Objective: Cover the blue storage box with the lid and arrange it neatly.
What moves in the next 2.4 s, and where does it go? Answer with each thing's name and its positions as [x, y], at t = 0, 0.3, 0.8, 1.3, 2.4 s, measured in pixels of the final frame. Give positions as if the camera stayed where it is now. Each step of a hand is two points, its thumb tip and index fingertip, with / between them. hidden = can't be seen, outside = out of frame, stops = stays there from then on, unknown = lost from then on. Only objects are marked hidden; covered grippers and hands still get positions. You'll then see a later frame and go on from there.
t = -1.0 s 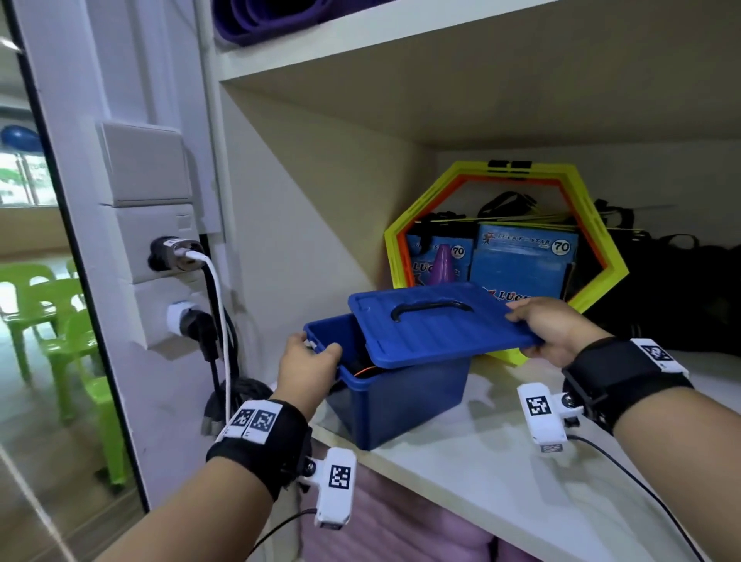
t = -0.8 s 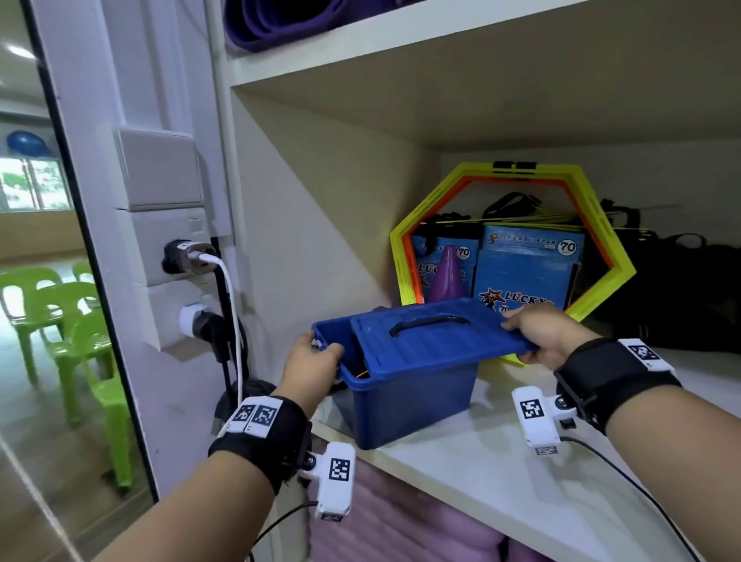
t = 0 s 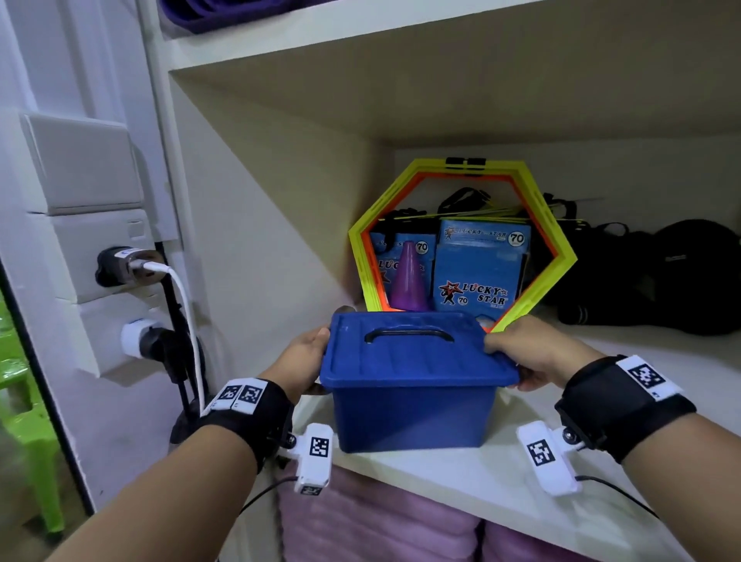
blue storage box: [413, 408] [421, 409] [416, 408] [444, 414] [471, 425]
blue lid with black handle: [413, 348] [428, 349] [417, 348] [451, 354] [479, 361]
left hand: [331, 326]/[352, 334] [339, 322]/[349, 338] [340, 344]/[344, 342] [376, 337]/[377, 318] [415, 324]/[402, 338]
right hand: [488, 353]/[499, 354] [509, 359]/[518, 367] [486, 347]/[510, 359] [531, 376]/[538, 378] [563, 374]/[566, 380]

